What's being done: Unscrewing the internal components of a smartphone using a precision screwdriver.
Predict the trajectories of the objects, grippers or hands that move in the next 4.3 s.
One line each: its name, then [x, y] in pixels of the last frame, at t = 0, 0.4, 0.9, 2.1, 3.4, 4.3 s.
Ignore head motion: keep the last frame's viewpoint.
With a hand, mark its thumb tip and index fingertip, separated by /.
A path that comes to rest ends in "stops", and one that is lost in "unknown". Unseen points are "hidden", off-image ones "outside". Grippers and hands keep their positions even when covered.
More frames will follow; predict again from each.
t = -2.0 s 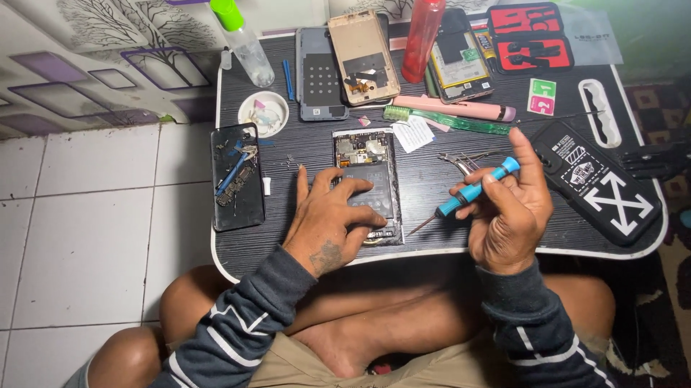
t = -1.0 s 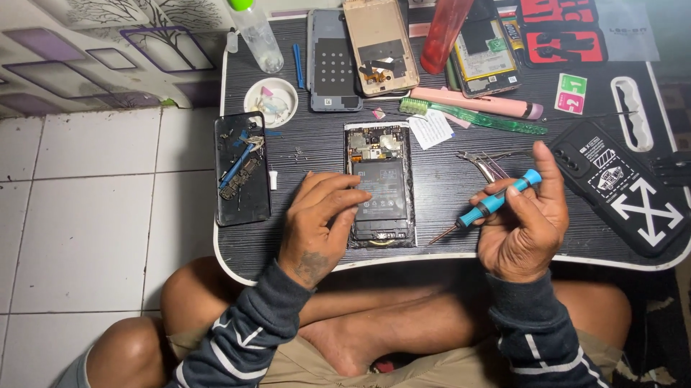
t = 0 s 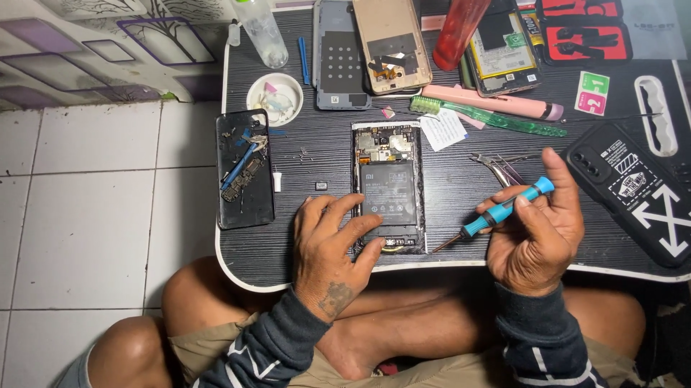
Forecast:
blue precision screwdriver: [498, 213] [495, 212] [495, 215] [468, 222] [483, 215] [479, 211]
left hand: [379, 236]/[378, 222] [380, 232]/[377, 227] [386, 225]/[378, 225] [370, 232]/[375, 220] [370, 229]/[377, 219] [345, 222]/[364, 208]
right hand: [522, 198]/[546, 151] [519, 198]/[542, 152] [516, 195]/[538, 151] [491, 219]/[537, 167] [506, 207]/[549, 163] [505, 195]/[536, 153]

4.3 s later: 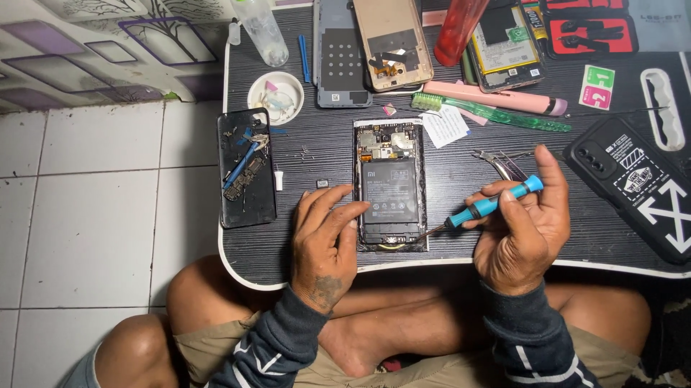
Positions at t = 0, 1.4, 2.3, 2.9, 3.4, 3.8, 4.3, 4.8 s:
blue precision screwdriver: [483, 208] [475, 220] [510, 192] [509, 173] [399, 147] [380, 132] [360, 136] [359, 135]
left hand: [347, 220]/[366, 207] [385, 241]/[371, 192] [384, 238]/[368, 196] [318, 231]/[290, 202] [327, 225]/[291, 188] [326, 225]/[283, 189] stops
right hand: [508, 192]/[540, 149] [481, 185]/[478, 147] [544, 185]/[594, 148] [530, 167]/[596, 124] [407, 138]/[435, 90] [386, 125]/[402, 79] [369, 134]/[370, 87] [368, 134]/[371, 85]

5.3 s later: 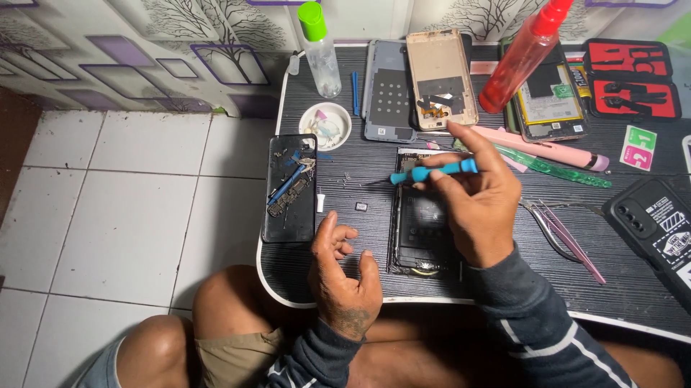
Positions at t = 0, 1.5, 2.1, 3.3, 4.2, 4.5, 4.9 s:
blue precision screwdriver: [424, 174] [499, 211] [500, 211] [520, 223] [521, 224] [521, 226] [515, 231]
left hand: [365, 255]/[331, 217] [441, 254]/[442, 243] [446, 249]/[440, 245] [438, 244]/[438, 249] [437, 241]/[435, 251] [434, 241]/[434, 251] [431, 239]/[431, 251]
right hand: [429, 171]/[450, 125] [524, 198]/[529, 157] [524, 199]/[530, 158] [547, 220]/[580, 171] [546, 219]/[582, 172] [543, 223]/[585, 177] [522, 229]/[584, 204]

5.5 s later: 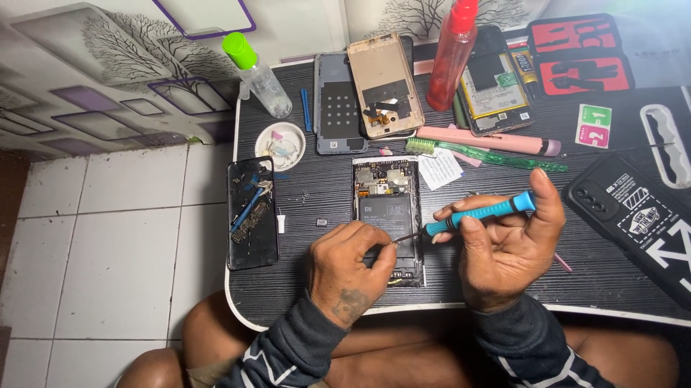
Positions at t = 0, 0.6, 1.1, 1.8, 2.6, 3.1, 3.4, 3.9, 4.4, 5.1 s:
blue precision screwdriver: [464, 220] [469, 219] [480, 222] [490, 225] [476, 236] [468, 253] [433, 268] [409, 269] [404, 269] [399, 269]
left hand: [386, 241]/[387, 248] [388, 242]/[388, 243] [332, 266]/[344, 257] [359, 269]/[385, 268] [353, 270]/[385, 272] [360, 271]/[385, 271] stops
right hand: [467, 215]/[538, 175] [475, 214]/[548, 174] [488, 214]/[573, 178] [500, 216]/[583, 184] [488, 229]/[561, 195] [479, 247]/[545, 218] [440, 272]/[491, 247] [417, 276]/[452, 258] [412, 274]/[443, 258] [408, 276]/[434, 256]

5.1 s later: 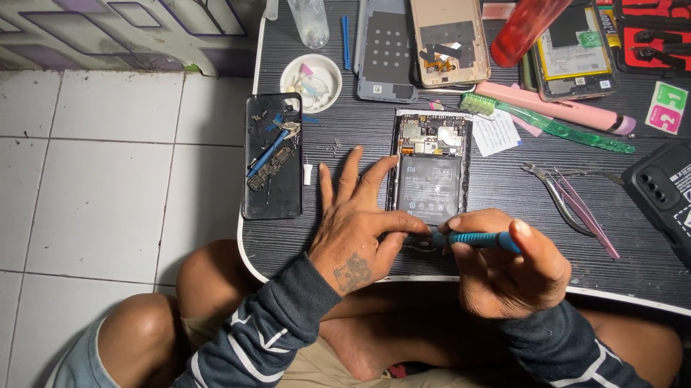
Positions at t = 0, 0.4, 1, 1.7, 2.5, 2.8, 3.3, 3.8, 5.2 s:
blue precision screwdriver: [463, 239] [446, 242] [440, 245] [441, 246] [446, 246] [448, 246] [457, 252] [452, 242] [447, 248]
right hand: [463, 248]/[523, 230] [467, 252]/[469, 232] [462, 248]/[451, 231] [461, 252]/[446, 223] [471, 249]/[441, 222] [469, 251]/[444, 220] [465, 249]/[444, 238] [467, 251]/[443, 214] [469, 252]/[436, 208]

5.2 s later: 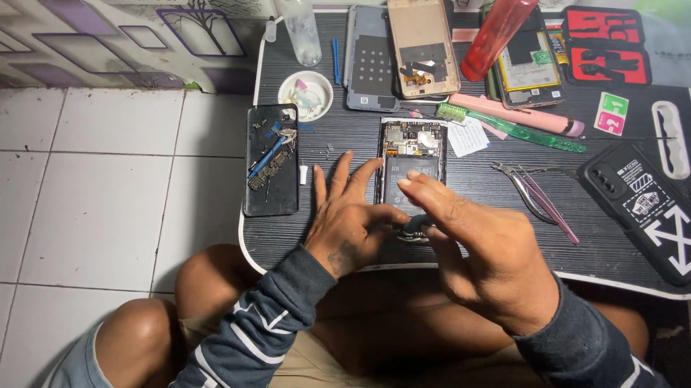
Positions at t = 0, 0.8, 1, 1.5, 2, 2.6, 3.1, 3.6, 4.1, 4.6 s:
blue precision screwdriver: [422, 223] [422, 228] [423, 229] [423, 232] [452, 231] [525, 191] [473, 155] [411, 147] [389, 138] [384, 139]
left hand: [397, 225]/[407, 229] [389, 229]/[405, 226] [391, 228]/[406, 225] [387, 229]/[406, 227] [382, 227]/[407, 228] [344, 222]/[366, 224] [337, 228]/[351, 214] [327, 221]/[314, 199] [324, 219]/[307, 196] [324, 218]/[309, 195]
right hand: [441, 227]/[412, 188] [436, 229]/[412, 196] [435, 227]/[411, 199] [430, 228]/[414, 198] [460, 219]/[489, 170] [555, 182]/[598, 143] [493, 149]/[534, 104] [425, 140]/[441, 94] [404, 127]/[412, 86] [398, 131]/[405, 89]

